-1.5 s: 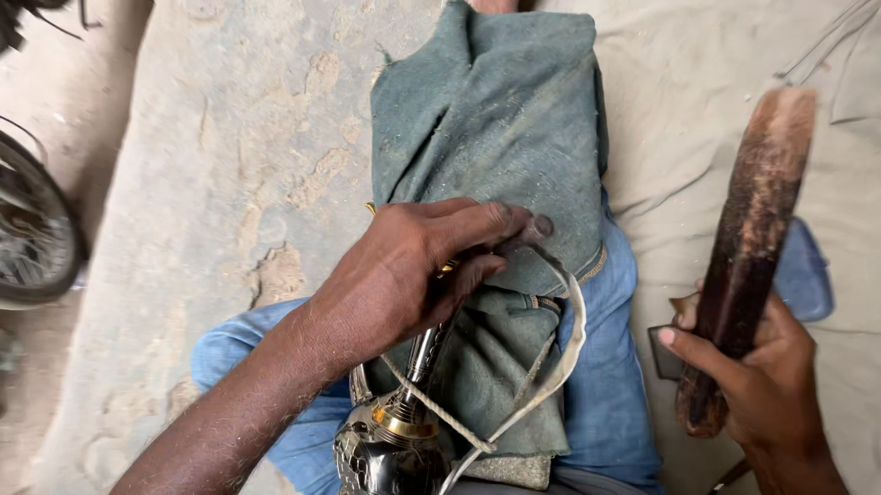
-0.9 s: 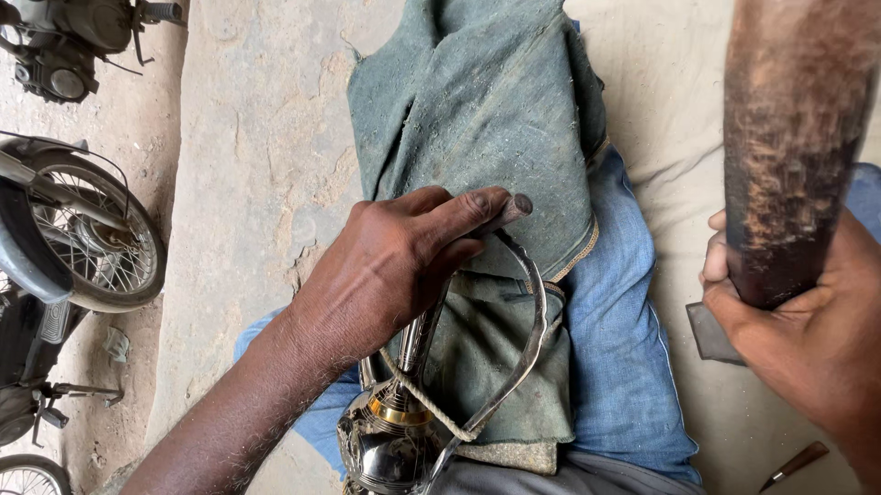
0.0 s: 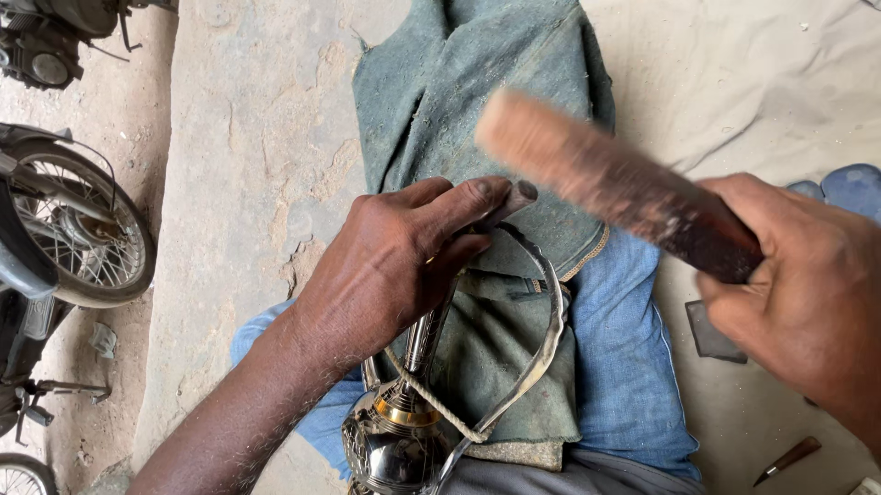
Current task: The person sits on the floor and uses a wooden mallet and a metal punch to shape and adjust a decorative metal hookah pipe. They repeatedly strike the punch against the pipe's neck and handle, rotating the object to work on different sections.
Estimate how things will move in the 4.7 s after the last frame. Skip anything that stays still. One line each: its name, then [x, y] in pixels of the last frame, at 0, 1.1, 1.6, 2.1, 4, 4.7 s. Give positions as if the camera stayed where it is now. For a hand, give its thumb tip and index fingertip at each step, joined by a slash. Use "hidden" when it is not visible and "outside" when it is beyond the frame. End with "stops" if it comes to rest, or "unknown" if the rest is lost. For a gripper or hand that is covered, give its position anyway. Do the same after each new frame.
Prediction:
wooden mallet stick: [626, 188] [699, 95] [607, 126] [668, 80] [754, 70] outside
metal punch: [507, 205] [484, 204] [473, 200] [461, 195] [446, 181] [441, 177]
left hand: [488, 245]/[512, 184] [471, 245]/[491, 177] [461, 240]/[478, 178] [454, 235]/[472, 166] [443, 234]/[446, 163] [445, 228]/[437, 156]
right hand: [700, 264]/[687, 217] [663, 233]/[654, 180] [691, 225]/[662, 169] [661, 194]/[648, 134] outside/[860, 239] outside/[862, 293]

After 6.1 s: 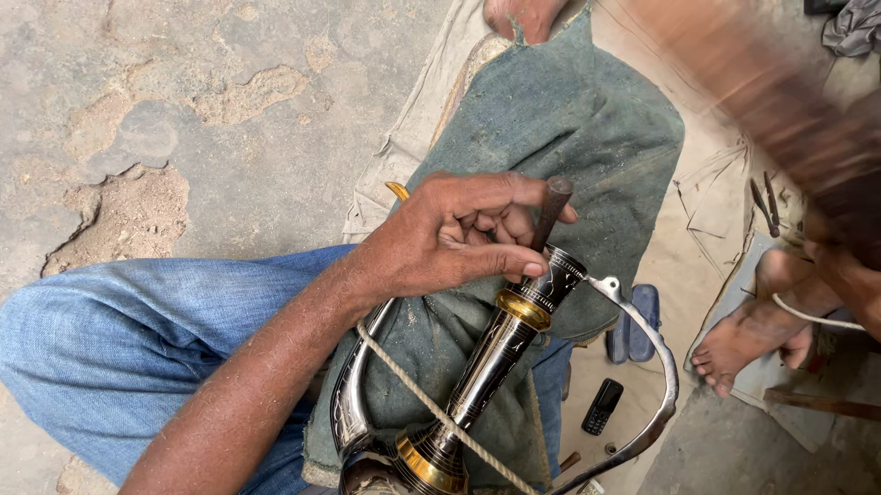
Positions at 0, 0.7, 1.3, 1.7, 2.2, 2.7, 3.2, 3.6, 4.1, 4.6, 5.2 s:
wooden mallet stick: [778, 117] [740, 88] [738, 187] [557, 360] [542, 353] [626, 358] [592, 361] [648, 382] [689, 366] [671, 296] [653, 210]
metal punch: [548, 217] [543, 216] [412, 172] [470, 234] [629, 275] [639, 305] [631, 320] [637, 329] [640, 303] [659, 278] [630, 259]
engraved metal hookah vessel with handle: [443, 443] [445, 445] [443, 446] [443, 446] [497, 461] [475, 459] [462, 457] [458, 455] [471, 454] [491, 455] [495, 458]
left hand: [536, 274]/[564, 213] [535, 269]/[552, 208] [442, 218]/[435, 168] [470, 273]/[480, 225] [611, 307]/[649, 275] [617, 313]/[667, 293] [600, 289]/[664, 310] [624, 285]/[652, 319] [602, 290]/[667, 285] [625, 296]/[687, 258] [619, 286]/[662, 225]
right hand: [779, 370]/[712, 392] [798, 295]/[731, 287] [745, 293]/[772, 237] [534, 393]/[540, 370] [517, 387]/[521, 360] [554, 410]/[578, 375] [555, 409]/[583, 391] [568, 407]/[584, 397] [613, 379]/[627, 372] [599, 325]/[613, 324] [655, 303]/[646, 301]

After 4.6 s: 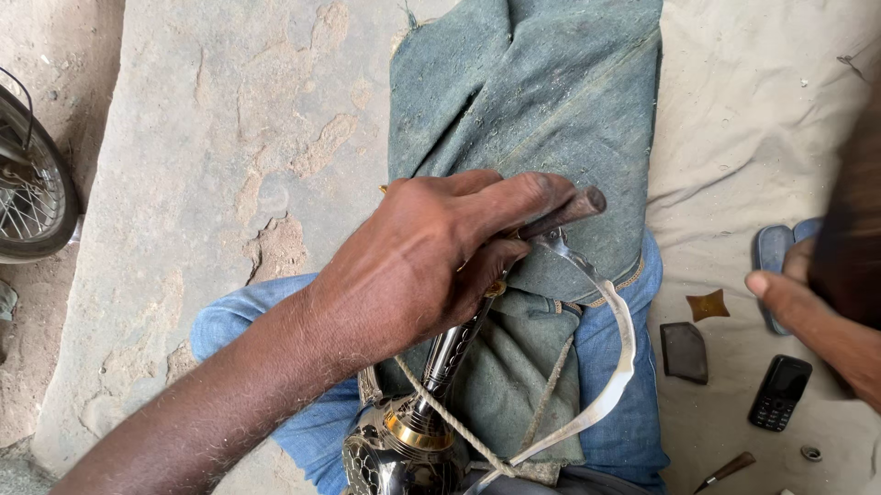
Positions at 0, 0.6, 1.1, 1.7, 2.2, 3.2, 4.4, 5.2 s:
wooden mallet stick: [854, 227] [777, 115] [805, 315] [867, 419] [862, 424] [835, 386] [796, 69] [681, 116]
metal punch: [557, 216] [511, 203] [587, 247] [589, 299] [598, 240] [598, 274] [517, 177] [466, 188]
left hand: [528, 243]/[580, 185] [519, 234]/[526, 158] [531, 228]/[615, 219] [554, 257]/[621, 270] [556, 242]/[640, 210] [565, 241]/[626, 241] [503, 226]/[515, 152] [491, 225]/[460, 175]
right hand: [729, 284]/[767, 281] [805, 243]/[802, 242] [680, 406]/[711, 352] [710, 432]/[752, 412] [717, 431]/[774, 391] [706, 422]/[744, 402] [860, 188]/outside [796, 122]/[794, 36]

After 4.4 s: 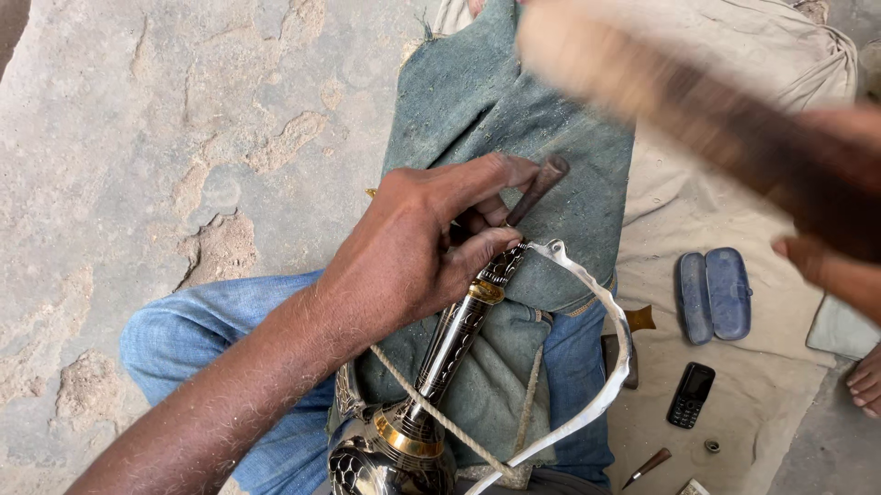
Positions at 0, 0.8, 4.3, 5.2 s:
wooden mallet stick: [716, 127] [666, 155] [692, 247] [802, 398]
metal punch: [534, 194] [474, 199] [477, 194] [565, 239]
engraved metal hookah vessel with handle: [414, 417] [416, 416] [449, 349] [415, 415]
left hand: [515, 238]/[536, 170] [495, 237]/[469, 186] [477, 230]/[491, 185] [531, 260]/[591, 223]
right hand: [759, 227]/[778, 216] [757, 170]/[758, 103] [657, 309]/[677, 276] [695, 391]/[732, 354]

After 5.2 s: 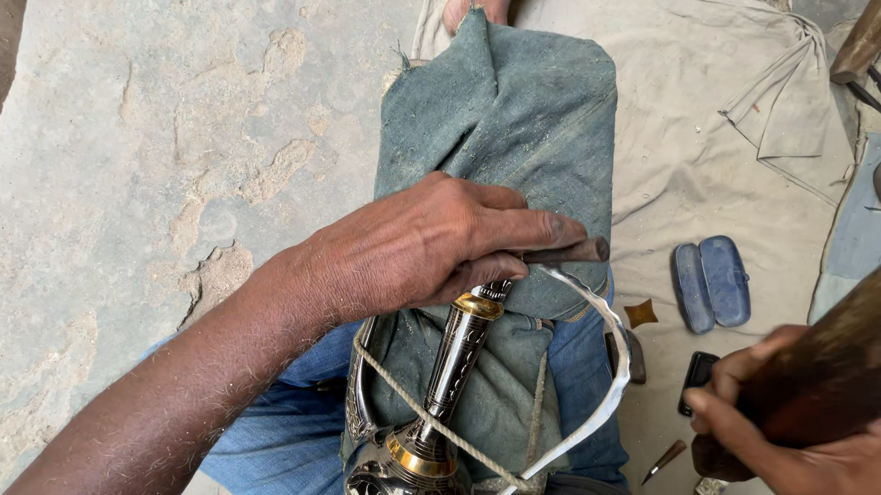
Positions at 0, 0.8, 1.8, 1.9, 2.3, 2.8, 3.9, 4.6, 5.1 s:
wooden mallet stick: [805, 382] [716, 362] [740, 337] [760, 344] [804, 356] [861, 388] [819, 20] [726, 56] outside
metal punch: [557, 253] [568, 300] [578, 253] [577, 263] [574, 273] [558, 229] [488, 172] [486, 180] [465, 173]
left hand: [527, 276]/[581, 235] [542, 269]/[596, 277] [539, 253]/[603, 229] [540, 251]/[603, 237] [538, 250]/[597, 245] [532, 256]/[579, 209] [495, 228]/[491, 155] [494, 231]/[488, 161] [488, 222]/[468, 157]
right hand: [701, 384]/[733, 343] [721, 403]/[756, 371] [721, 375]/[783, 319] [726, 378]/[787, 325] [740, 387]/[777, 330] [800, 356]/[816, 318] outside outside [797, 133]/[798, 118]

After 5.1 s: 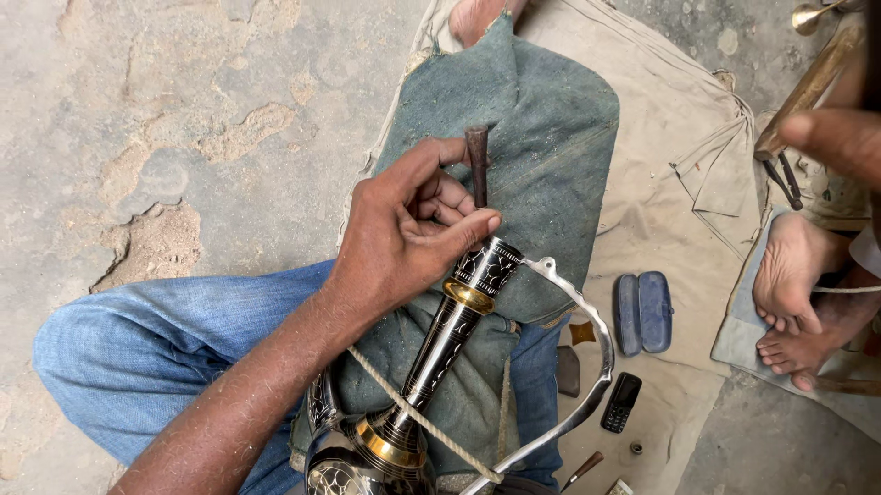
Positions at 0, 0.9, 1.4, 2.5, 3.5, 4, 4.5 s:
wooden mallet stick: [870, 69] [756, 403] [666, 318] [745, 250] [623, 268] [599, 307] [554, 301]
metal punch: [479, 170] [561, 255] [572, 269] [545, 236] hidden hidden hidden
engraved metal hookah vessel with handle: [396, 429] [410, 430] [423, 433] [428, 438] [416, 445] [406, 440] [404, 435]
left hand: [492, 222]/[485, 155] [540, 280]/[582, 233] [547, 283]/[591, 251] [530, 273]/[550, 217] [478, 267]/[452, 232] [466, 292]/[451, 270] [458, 287]/[444, 269]
right hand: [737, 193]/[738, 181] [721, 384]/[744, 336] [653, 408]/[680, 372] [691, 297]/[684, 288] [722, 328]/[743, 230] [714, 346]/[717, 242] [710, 363]/[719, 251]

